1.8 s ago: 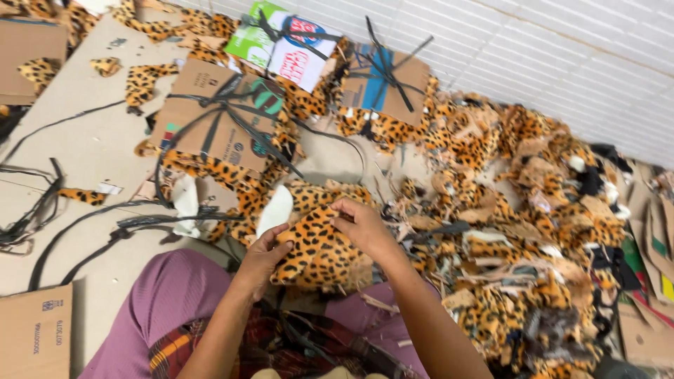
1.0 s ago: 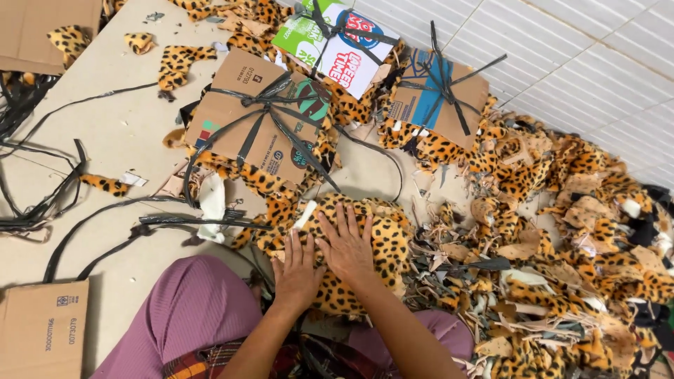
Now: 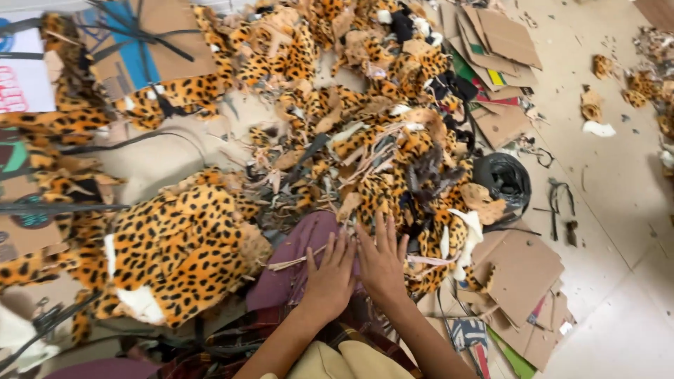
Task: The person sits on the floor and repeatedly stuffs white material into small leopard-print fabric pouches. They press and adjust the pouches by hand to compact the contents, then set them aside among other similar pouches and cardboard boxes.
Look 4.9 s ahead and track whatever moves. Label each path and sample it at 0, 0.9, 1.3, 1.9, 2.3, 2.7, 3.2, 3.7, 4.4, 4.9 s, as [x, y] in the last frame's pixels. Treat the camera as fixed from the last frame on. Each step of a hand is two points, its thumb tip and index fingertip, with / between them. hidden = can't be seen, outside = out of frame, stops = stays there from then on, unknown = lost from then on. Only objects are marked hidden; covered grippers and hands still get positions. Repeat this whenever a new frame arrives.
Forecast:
black fabric strip: hidden [399, 248] [366, 278] [196, 287] [190, 242] stops
white fabric piece: hidden hidden hidden hidden hidden hidden hidden hidden [422, 216] [366, 231]
leopard-print fabric piece: hidden hidden hidden hidden hidden hidden hidden hidden [404, 221] [349, 250]
left hand: [356, 276]/[351, 241] [355, 255]/[346, 227] [314, 261]/[320, 238] [164, 310]/[143, 296] [201, 288]/[159, 275] [218, 283]/[187, 263] [228, 274]/[191, 251] [382, 281]/[383, 241] [374, 240]/[371, 226] [319, 238]/[307, 220]
right hand: [358, 249]/[358, 225] [410, 245]/[417, 237] [373, 267]/[366, 250] [195, 272]/[186, 266] [175, 262]/[161, 238] [185, 264]/[165, 246] [192, 248]/[176, 223] [419, 244]/[427, 224] [404, 235]/[406, 225] [390, 223]/[393, 221]

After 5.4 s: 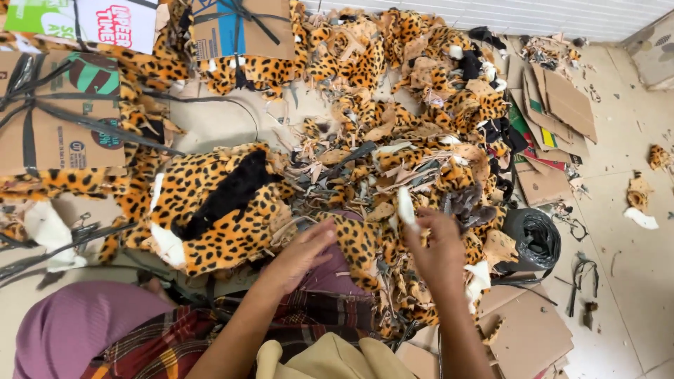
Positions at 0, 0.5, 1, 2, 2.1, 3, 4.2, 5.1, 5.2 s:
white fabric piece: [406, 208] [358, 260] [253, 214] [209, 176] stops
small tan fabric scrap: hidden hidden hidden hidden hidden [358, 232] [267, 176] hidden hidden
left hand: [336, 230]/[331, 218] [342, 263]/[360, 251] [215, 216]/[224, 197] [211, 200]/[200, 177] [211, 198]/[200, 176] [328, 242]/[330, 210] [225, 226]/[208, 199] [236, 252]/[217, 223] [238, 251]/[217, 221]
right hand: [412, 222]/[416, 224] [363, 244]/[360, 216] [276, 210]/[273, 190] [215, 191]/[214, 168] [216, 192]/[215, 168] [346, 247]/[361, 235] [260, 199]/[259, 170] [220, 221]/[206, 196] [220, 219]/[210, 196]

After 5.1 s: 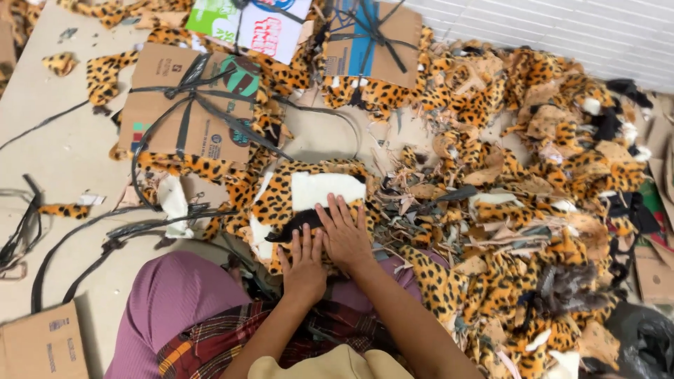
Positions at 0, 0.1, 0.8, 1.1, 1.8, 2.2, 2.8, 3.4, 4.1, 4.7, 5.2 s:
leopard-print fabric piece: [434, 282] [434, 282] [431, 281] [417, 276] [278, 239] [287, 230] stops
leopard-print fabric piece: hidden hidden hidden hidden hidden hidden hidden [452, 308] [463, 294] [404, 310] [362, 295]
left hand: [325, 264]/[316, 231] [327, 263]/[317, 229] [397, 282]/[395, 248] [397, 282]/[394, 258] [253, 251]/[235, 230] [296, 244]/[282, 218] [301, 252]/[291, 222] [429, 299]/[437, 263] [421, 299]/[425, 291] [388, 307]/[395, 303] [354, 289]/[362, 288]
right hand: [321, 230]/[317, 204] [321, 229]/[318, 204] [434, 266]/[438, 264] [426, 260]/[423, 262] [293, 224]/[288, 210] [294, 228]/[289, 204] [300, 231]/[293, 206] [465, 281]/[481, 288] [412, 332]/[415, 331] [400, 292]/[397, 291] [366, 292]/[365, 293]

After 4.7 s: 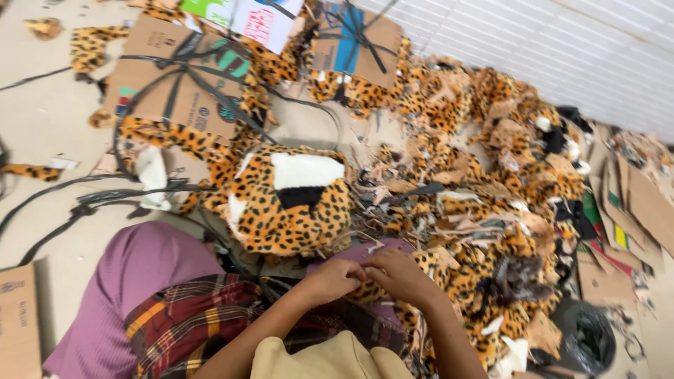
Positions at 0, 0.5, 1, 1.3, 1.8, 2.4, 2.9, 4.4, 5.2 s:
leopard-print fabric piece: [371, 288] [332, 271] [292, 251] [289, 232] [289, 198] [289, 198] [289, 198] [289, 198] hidden
narrow leopard-print fabric strip: hidden hidden hidden hidden hidden hidden hidden [310, 248] [286, 216]
left hand: [356, 284]/[362, 282] [323, 264]/[331, 264] [256, 241]/[265, 235] [247, 228]/[254, 220] [266, 202]/[251, 181] [280, 211]/[268, 184] [365, 274]/[369, 244] [306, 262]/[316, 263] [273, 246]/[280, 242]
right hand: [367, 269]/[365, 271] [335, 266]/[334, 268] [316, 256]/[333, 257] [323, 210]/[321, 208] [281, 204]/[277, 179] [283, 199]/[283, 173] [403, 275]/[400, 266] [319, 255]/[324, 240] [289, 184]/[296, 169]

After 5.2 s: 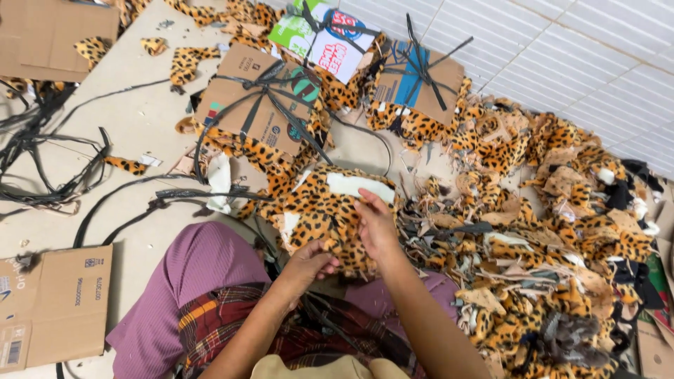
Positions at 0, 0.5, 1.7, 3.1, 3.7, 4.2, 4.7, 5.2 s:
narrow leopard-print fabric strip: [343, 230] [322, 187] [326, 200] hidden hidden hidden hidden hidden
leopard-print fabric piece: hidden hidden hidden [462, 295] [368, 227] [382, 227] stops
left hand: [327, 255]/[334, 253] [311, 226]/[304, 213] [331, 239]/[323, 211] [460, 300]/[458, 290] [347, 255]/[341, 231] [353, 259]/[345, 225] [326, 270]/[333, 234] [352, 271]/[355, 233]
right hand: [352, 199]/[358, 187] [330, 172]/[330, 155] [331, 214]/[333, 192] [486, 283]/[488, 269] [393, 186]/[389, 191] [356, 206]/[370, 183] [340, 231]/[345, 206] [370, 229]/[373, 205]

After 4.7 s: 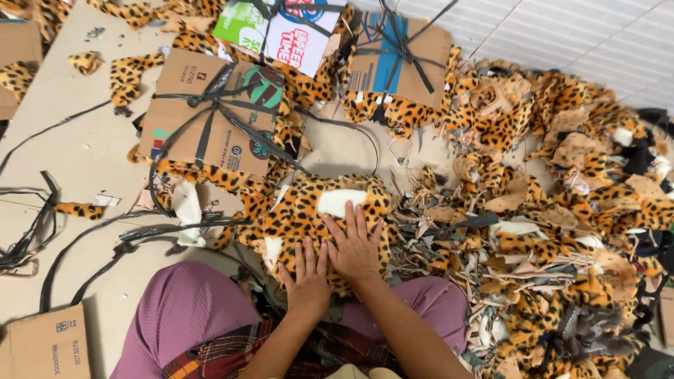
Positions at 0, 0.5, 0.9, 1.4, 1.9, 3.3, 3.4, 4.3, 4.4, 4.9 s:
small leopard-print scrap: hidden hidden hidden [512, 362] [427, 311] hidden hidden hidden hidden hidden
left hand: [318, 284]/[321, 244] [345, 282]/[343, 241] [436, 330]/[448, 290] [448, 327]/[448, 296] [419, 319]/[423, 304] [316, 264]/[305, 234] [323, 265]/[313, 232] [383, 295]/[382, 257] [408, 307]/[416, 267] [449, 361]/[465, 326]
right hand: [327, 241]/[327, 214] [357, 239]/[356, 213] [518, 330]/[524, 324] [502, 350]/[502, 355] [436, 324]/[432, 321] [324, 241]/[320, 215] [323, 241]/[320, 214] [386, 267]/[376, 236] [422, 284]/[416, 251] [502, 365]/[513, 358]

